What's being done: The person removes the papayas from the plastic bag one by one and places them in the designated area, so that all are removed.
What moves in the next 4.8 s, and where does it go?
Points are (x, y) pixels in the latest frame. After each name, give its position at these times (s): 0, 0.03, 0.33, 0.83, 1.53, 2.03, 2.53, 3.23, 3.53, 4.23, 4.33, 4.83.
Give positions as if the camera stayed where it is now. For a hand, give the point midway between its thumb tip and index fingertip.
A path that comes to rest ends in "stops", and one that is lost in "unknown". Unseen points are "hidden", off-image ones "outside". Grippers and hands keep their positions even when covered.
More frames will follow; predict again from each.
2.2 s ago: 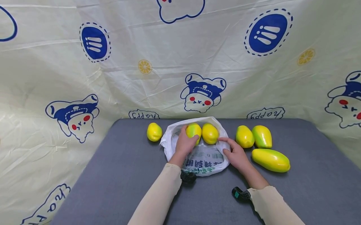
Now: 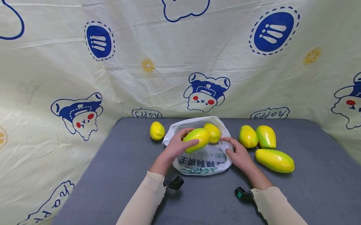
yellow-green papaya: (196, 139) (194, 138) (181, 127) (161, 121) (138, 129) (140, 133) (141, 134) stops
left hand: (202, 134) (201, 133) (186, 123) (165, 118) (142, 126) (145, 131) (146, 131) (156, 119) (179, 123) (208, 125) (211, 126) (214, 128)

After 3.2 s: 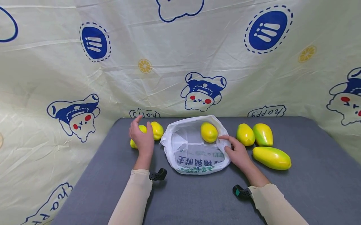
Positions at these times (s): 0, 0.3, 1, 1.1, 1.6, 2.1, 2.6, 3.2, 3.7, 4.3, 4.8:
yellow papaya: (209, 132) (209, 132) (209, 132) (209, 132) (209, 132) (209, 131) (208, 132) (205, 138) (171, 135) (148, 145) (147, 148)
left hand: (153, 119) (176, 122) (205, 124) (208, 125) (212, 127) (217, 128) (216, 130) (210, 133) (178, 133) (153, 142) (152, 145)

